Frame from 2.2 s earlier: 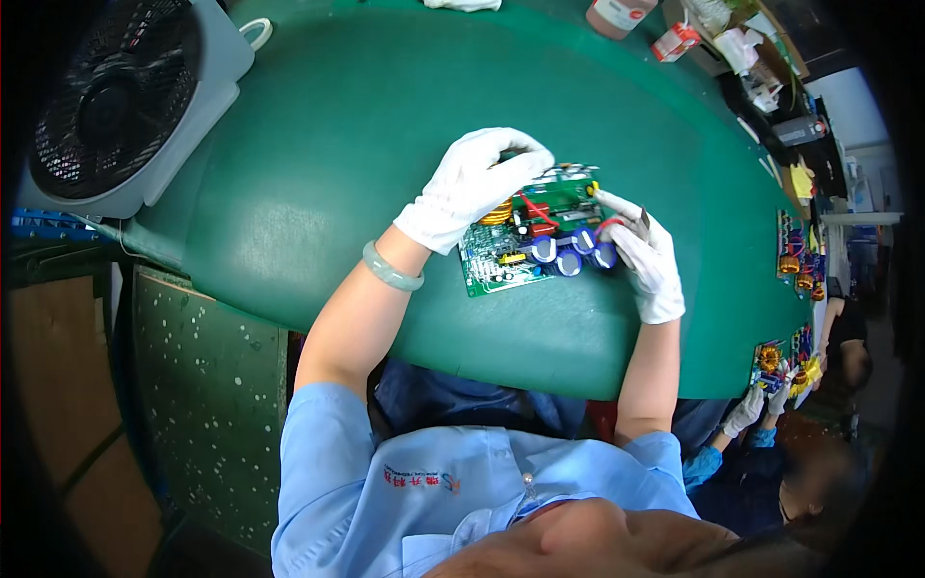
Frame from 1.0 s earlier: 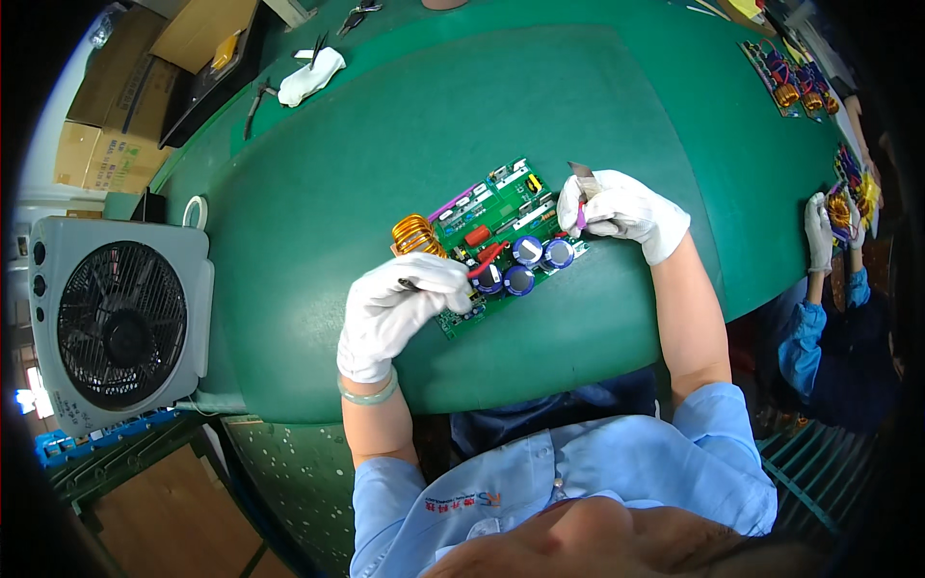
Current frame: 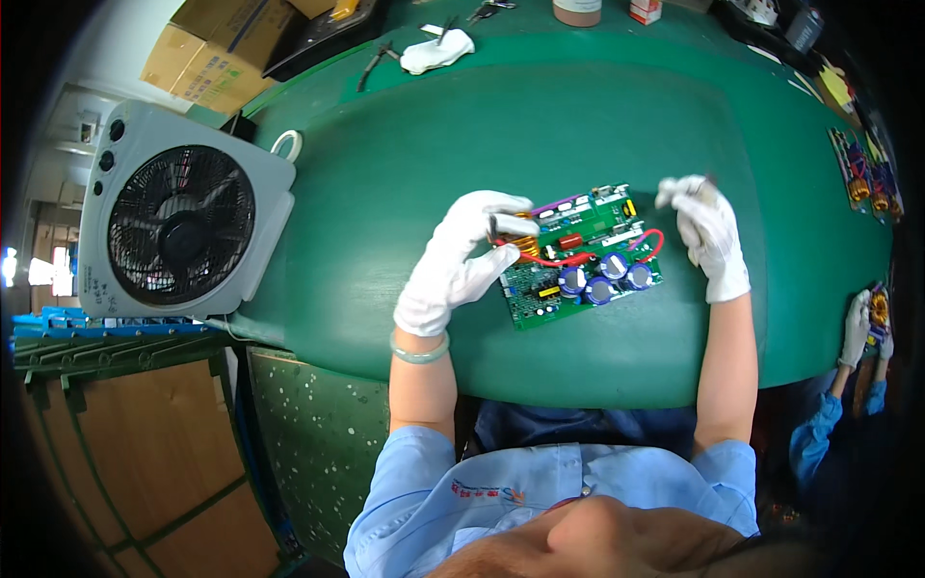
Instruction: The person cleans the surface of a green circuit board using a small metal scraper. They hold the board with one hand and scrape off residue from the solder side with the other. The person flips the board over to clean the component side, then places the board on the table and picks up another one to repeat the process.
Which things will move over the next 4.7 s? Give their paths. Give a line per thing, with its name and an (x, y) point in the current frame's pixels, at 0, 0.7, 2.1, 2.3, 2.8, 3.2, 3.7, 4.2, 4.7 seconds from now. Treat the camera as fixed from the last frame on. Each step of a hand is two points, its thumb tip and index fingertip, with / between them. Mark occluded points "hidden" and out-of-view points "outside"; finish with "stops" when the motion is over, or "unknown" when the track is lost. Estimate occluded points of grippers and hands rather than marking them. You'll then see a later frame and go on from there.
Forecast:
green circuit board: (575, 257) (595, 328) (604, 346) (604, 339) (604, 341) (604, 343) (604, 339) stops
small metal scraper blade: (702, 186) (640, 217) (587, 251) (617, 238) (622, 272) (614, 269) (647, 259) (642, 251) (635, 251)
left hand: (518, 255)/(530, 231) (572, 311)/(564, 252) (578, 318)/(566, 257) (581, 326)/(567, 260) (574, 332)/(563, 258) (574, 336)/(564, 259) (579, 324)/(563, 258) (573, 312)/(558, 259) (560, 308)/(554, 257)
right hand: (682, 196)/(670, 186) (636, 228)/(636, 223) (597, 273)/(615, 265) (618, 264)/(642, 254) (627, 292)/(647, 282) (626, 284)/(646, 281) (648, 298)/(673, 276) (643, 284)/(677, 273) (634, 284)/(672, 276)

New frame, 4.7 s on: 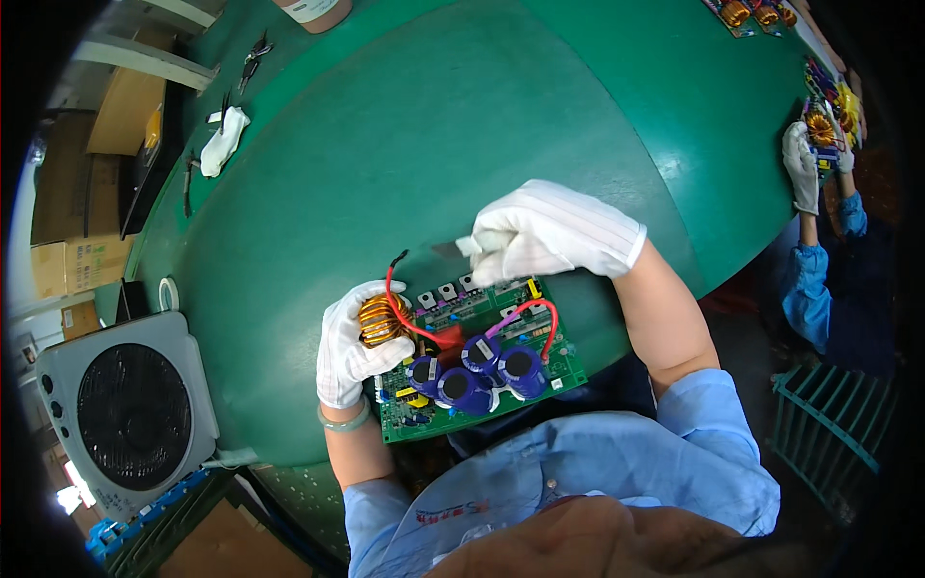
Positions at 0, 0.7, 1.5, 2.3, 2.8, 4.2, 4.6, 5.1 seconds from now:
green circuit board: (470, 354) (451, 354) (421, 331) (454, 309) (438, 239) (447, 237) stops
small metal scraper blade: (462, 247) (442, 298) (461, 235) (491, 236) (521, 98) (509, 111) (513, 108) (526, 106)
left hand: (417, 345)/(396, 290) (406, 342)/(384, 289) (378, 307)/(381, 275) (392, 296)/(387, 271) (337, 247)/(346, 245) (293, 264)/(310, 256) (283, 268)/(306, 266) (214, 335)/(219, 312)
right hand: (478, 284)/(523, 245) (474, 327)/(501, 289) (485, 295)/(492, 266) (520, 287)/(475, 263) (487, 128)/(487, 123) (482, 138)/(481, 136) (486, 137)/(487, 136) (494, 129)/(491, 128)

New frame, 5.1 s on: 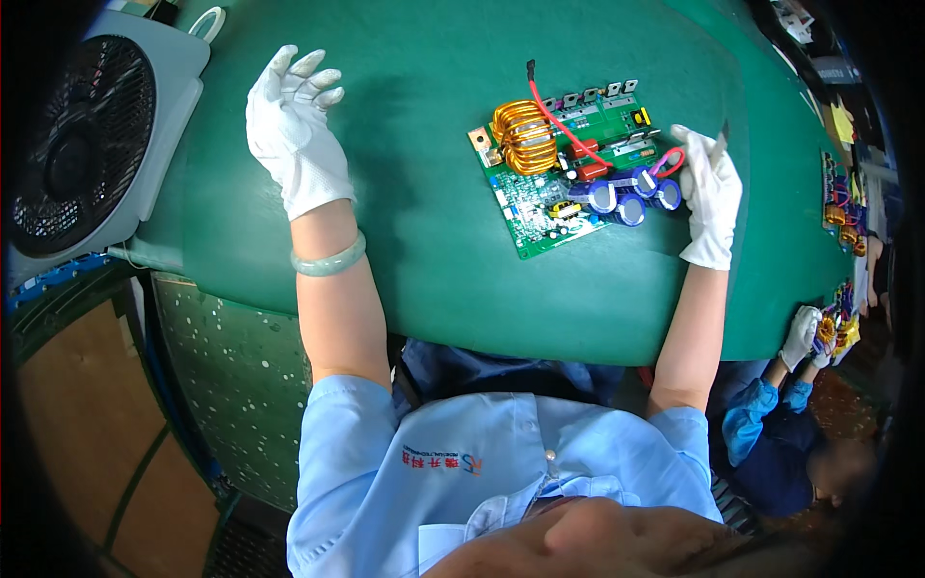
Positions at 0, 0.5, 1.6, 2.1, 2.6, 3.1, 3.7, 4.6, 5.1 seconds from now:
green circuit board: (569, 169) (563, 165) (569, 161) (526, 96) (530, 107) (527, 109) (522, 111) stops
small metal scraper blade: (718, 146) (703, 182) (701, 150) (731, 149) (717, 159) (714, 162) (693, 152) (593, 190) (561, 190)
left hand: (269, 70)/(292, 54) (532, 133)/(530, 102) (541, 167)/(566, 132) (455, 90)/(498, 91) (450, 99)/(501, 107) (455, 92)/(509, 94) (456, 105)/(494, 108) (464, 104)/(495, 108) (470, 108)/(498, 112)
right hand: (688, 136)/(677, 130) (667, 198)/(662, 169) (674, 148)/(662, 129) (706, 135)/(686, 109) (680, 151)/(662, 135) (672, 156)/(662, 149) (657, 150)/(650, 145) (610, 192)/(610, 156) (586, 207)/(583, 167)

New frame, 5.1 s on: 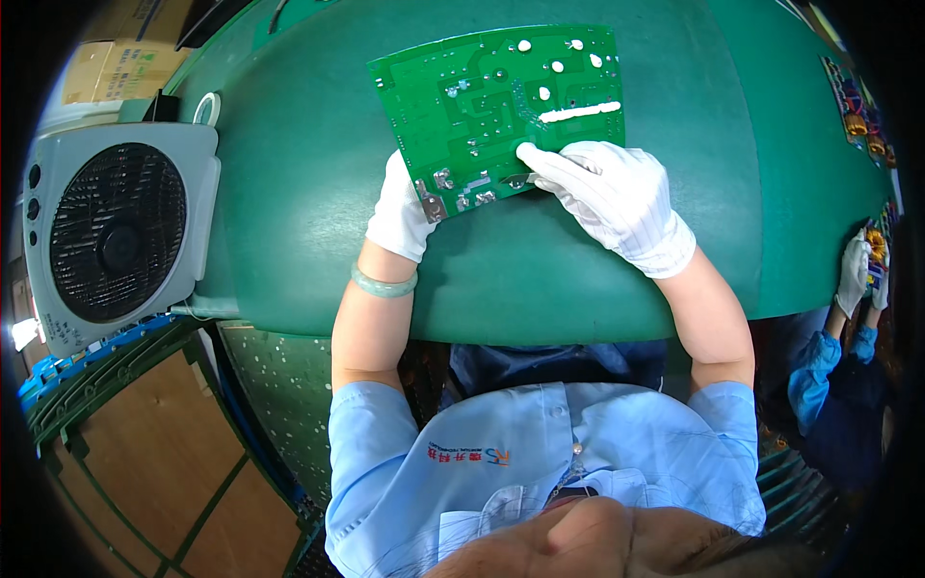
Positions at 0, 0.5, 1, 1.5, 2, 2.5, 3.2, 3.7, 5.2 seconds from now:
green circuit board: (502, 116) (500, 116) (501, 119) (518, 121) (524, 117) (524, 115) (523, 112) (524, 110) (510, 122)
small metal scraper blade: (523, 179) (522, 184) (527, 183) (532, 188) (535, 224) (534, 187) (533, 187) (522, 203) (532, 186)
left hand: (429, 129)/(461, 122) (421, 128)/(463, 124) (423, 124)/(466, 117) (440, 123)/(466, 120) (454, 122)/(465, 120) (456, 120)/(469, 121) (458, 118)/(474, 119) (453, 115)/(472, 119) (432, 126)/(466, 121)
right hand: (559, 187)/(531, 151) (558, 192)/(530, 162) (563, 189)/(536, 157) (572, 193)/(540, 162) (553, 224)/(526, 206) (572, 192)/(539, 163) (570, 194)/(539, 158) (565, 204)/(535, 172) (568, 193)/(544, 158)

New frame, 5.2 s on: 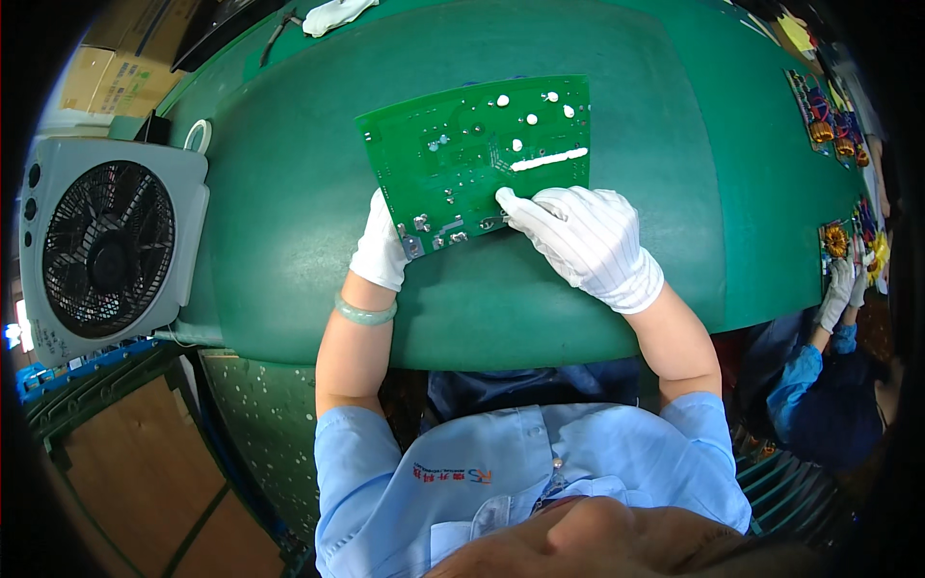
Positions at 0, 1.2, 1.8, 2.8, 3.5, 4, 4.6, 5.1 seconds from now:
small metal scraper blade: (499, 221) (495, 231) (607, 142) (631, 141) (520, 114) (525, 114) (511, 110) (519, 110)
right hand: (533, 226)/(509, 194) (524, 236)/(504, 208) (605, 157)/(609, 136) (609, 149)/(601, 149) (549, 114)/(510, 83) (544, 123)/(517, 92) (529, 117)/(512, 92) (534, 118)/(516, 93)

